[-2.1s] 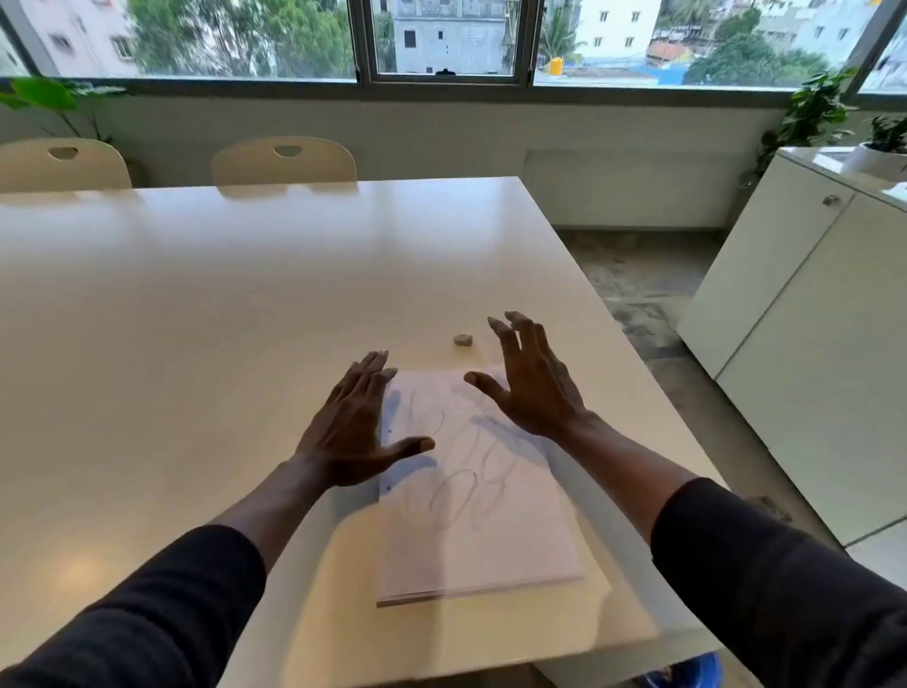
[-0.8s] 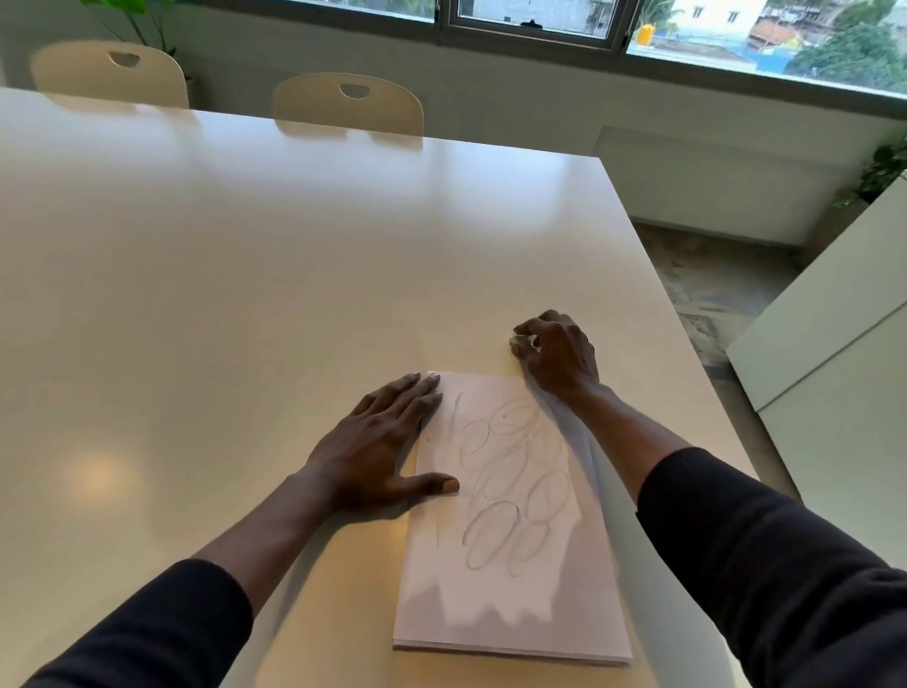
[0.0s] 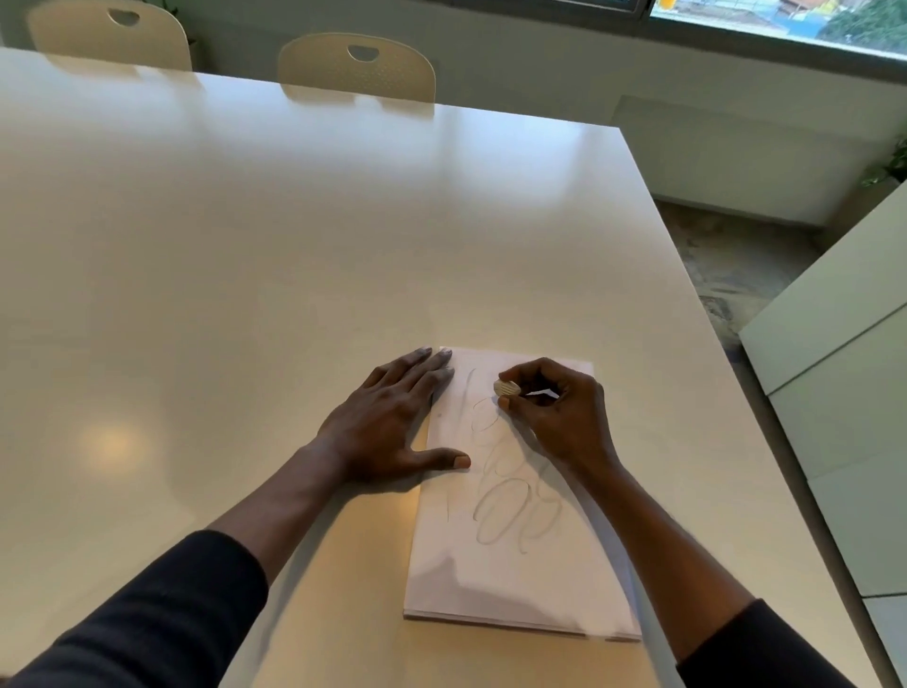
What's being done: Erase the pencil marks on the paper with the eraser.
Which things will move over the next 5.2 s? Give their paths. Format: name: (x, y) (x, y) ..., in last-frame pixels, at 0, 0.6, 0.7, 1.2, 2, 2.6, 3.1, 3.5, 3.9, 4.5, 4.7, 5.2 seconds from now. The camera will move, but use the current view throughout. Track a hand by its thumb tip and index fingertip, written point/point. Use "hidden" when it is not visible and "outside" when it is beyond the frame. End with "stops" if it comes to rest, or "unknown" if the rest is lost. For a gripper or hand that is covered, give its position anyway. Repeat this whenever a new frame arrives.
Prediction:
small off-white eraser: (506, 387) (510, 367) (503, 366) (478, 361) (474, 374) (473, 376) (473, 375) (471, 388) (464, 403) (461, 417) (463, 410) (462, 418)
right hand: (498, 396)/(506, 381) (506, 372)/(501, 352) (502, 366)/(499, 351) (476, 363)/(481, 352) (471, 372)/(475, 365) (471, 374)/(475, 366) (469, 375)/(474, 368) (469, 389)/(471, 380) (465, 402)/(467, 393) (461, 413)/(462, 404) (460, 411)/(463, 401) (460, 419)/(463, 410)

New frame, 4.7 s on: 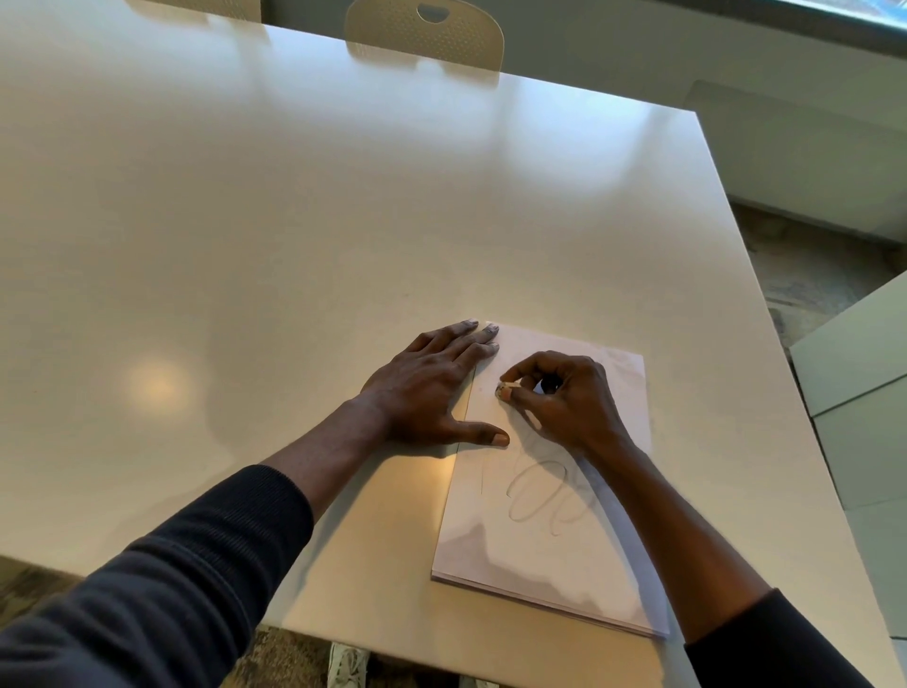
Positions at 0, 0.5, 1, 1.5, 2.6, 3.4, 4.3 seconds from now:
small off-white eraser: (506, 386) (505, 394) (505, 395) (505, 395) (501, 436) (485, 491) (490, 470)
left hand: (506, 434)/(495, 337) (507, 434)/(496, 338) (507, 441)/(496, 336) (482, 499)/(495, 362) (482, 500)/(494, 363) (474, 508)/(492, 364) (475, 508)/(493, 364)
right hand: (501, 388)/(505, 378) (500, 395)/(504, 387) (500, 395)/(504, 384) (501, 396)/(505, 385) (495, 438)/(498, 426) (482, 496)/(481, 479) (486, 470)/(485, 455)

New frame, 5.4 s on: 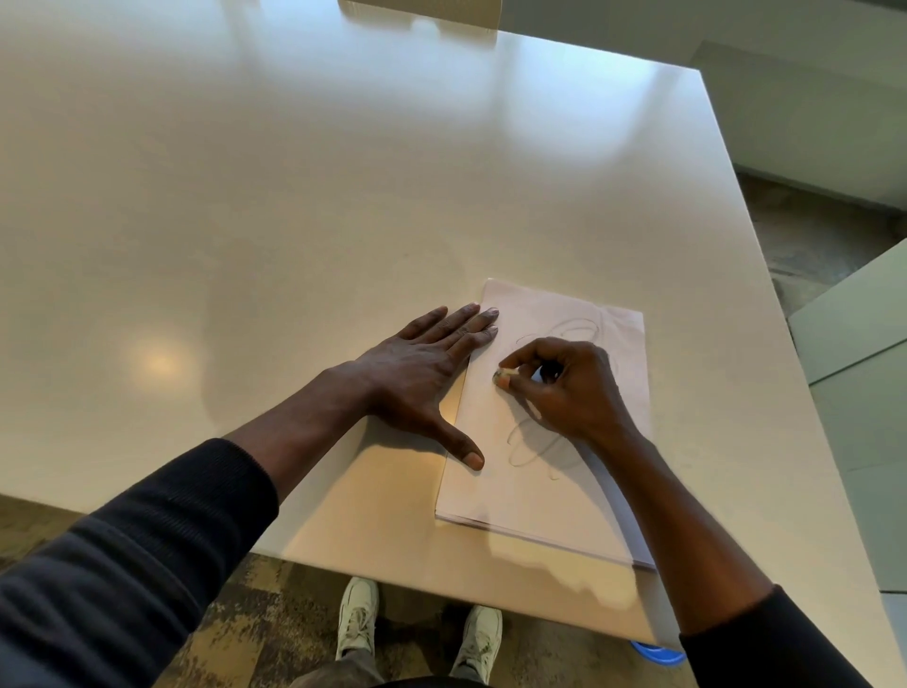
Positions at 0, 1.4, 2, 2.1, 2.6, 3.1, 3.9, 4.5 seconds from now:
small off-white eraser: (505, 374) (498, 467) (532, 429) (532, 430) (534, 405) (536, 341) (531, 333) (521, 340)
left hand: (479, 454)/(493, 317) (478, 455)/(495, 316) (496, 438)/(499, 317) (508, 431)/(507, 318) (515, 429)/(513, 305) stops
right hand: (497, 374)/(502, 364) (498, 468)/(494, 454) (527, 434)/(533, 419) (529, 437)/(532, 421) (530, 408)/(537, 396) (531, 341)/(538, 332) (526, 333)/(533, 323) (517, 340)/(524, 331)

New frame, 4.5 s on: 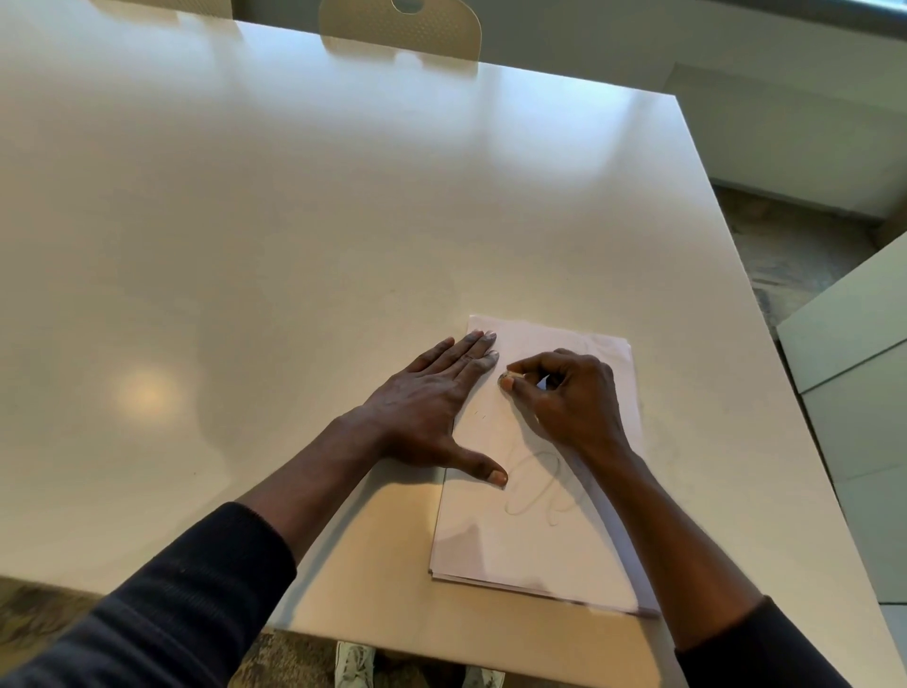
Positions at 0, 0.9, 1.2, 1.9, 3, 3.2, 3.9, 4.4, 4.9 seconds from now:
small off-white eraser: (510, 376) (507, 391) (511, 386) (516, 396) (527, 373) (523, 375) (505, 343) (523, 342) (540, 373)
right hand: (506, 376)/(513, 366) (503, 393)/(507, 380) (504, 389)/(509, 377) (511, 396)/(516, 384) (525, 373)/(531, 364) (520, 373)/(525, 364) (500, 342)/(510, 333) (517, 340)/(527, 335) (533, 374)/(545, 367)

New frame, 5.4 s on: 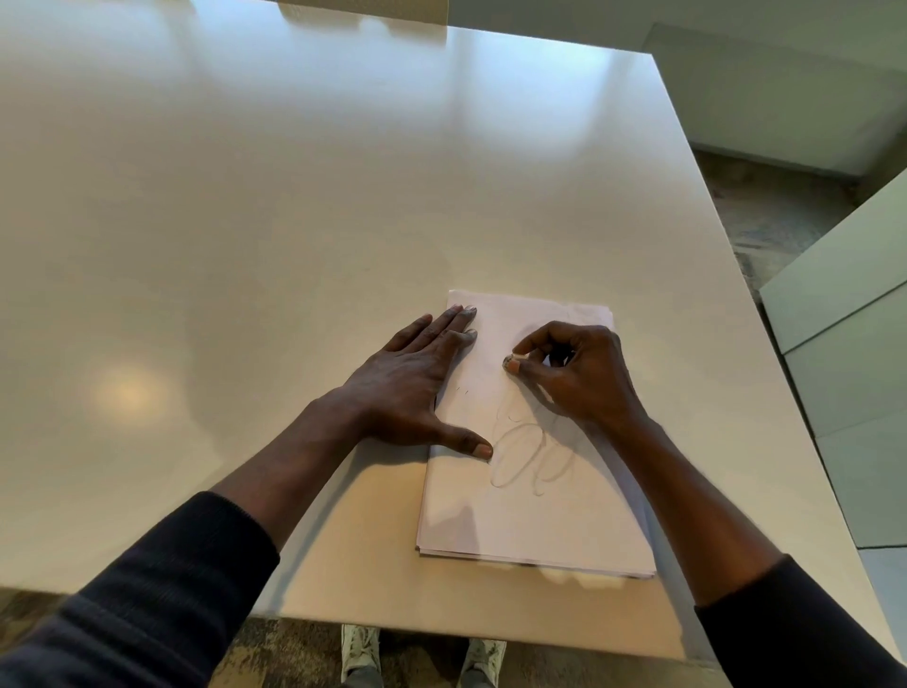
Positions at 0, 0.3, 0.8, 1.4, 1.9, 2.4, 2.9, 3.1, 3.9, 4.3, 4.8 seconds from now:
small off-white eraser: (513, 359) (516, 348) (511, 347) (502, 344) (516, 341) (511, 366) (502, 393) (519, 369) (519, 366) (528, 351) (542, 325)
left hand: (489, 445)/(475, 318) (488, 446)/(476, 316) (487, 445)/(475, 315) (488, 446)/(474, 316) (489, 445)/(475, 317) (488, 446)/(474, 314) (487, 446)/(474, 316) (488, 445)/(473, 317) (517, 417)/(491, 313) (512, 407)/(501, 300) (506, 407)/(499, 302)
right hand: (507, 361)/(517, 352) (509, 349)/(520, 340) (503, 345)/(517, 340) (496, 341)/(509, 334) (511, 341)/(522, 334) (503, 366)/(514, 359) (495, 396)/(504, 387) (512, 372)/(525, 363) (514, 368)/(525, 360) (527, 348)/(533, 329) (538, 324)/(541, 316)

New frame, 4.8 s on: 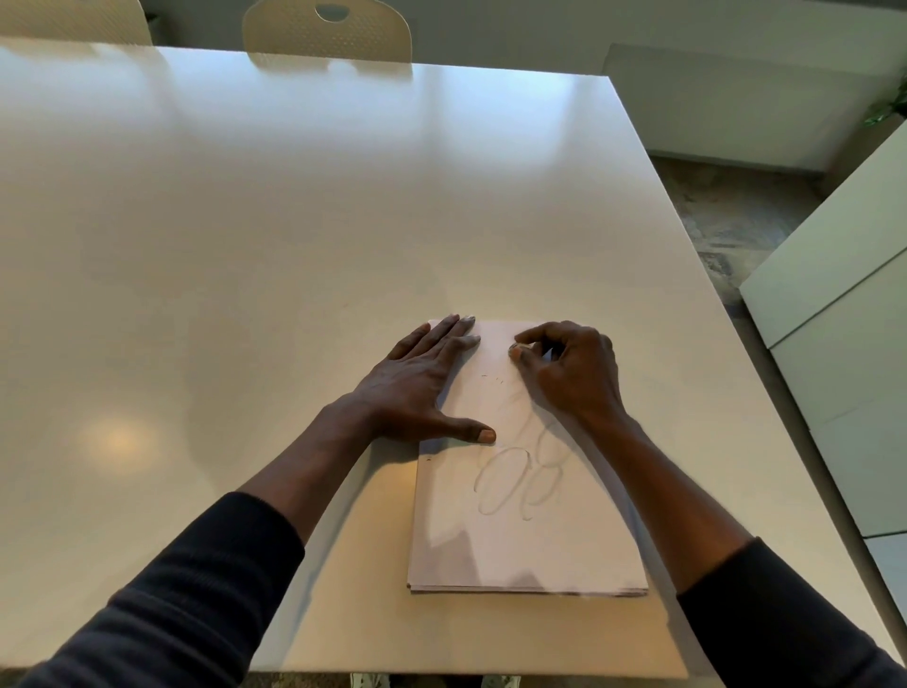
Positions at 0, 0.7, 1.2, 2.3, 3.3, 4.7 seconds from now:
small off-white eraser: (520, 348) (499, 369) (524, 359) (525, 373) (530, 346) (545, 335)
right hand: (516, 346)/(518, 339) (498, 370)/(500, 359) (521, 358)/(525, 347) (523, 375)/(525, 363) (529, 346)/(532, 337) (544, 333)/(548, 326)

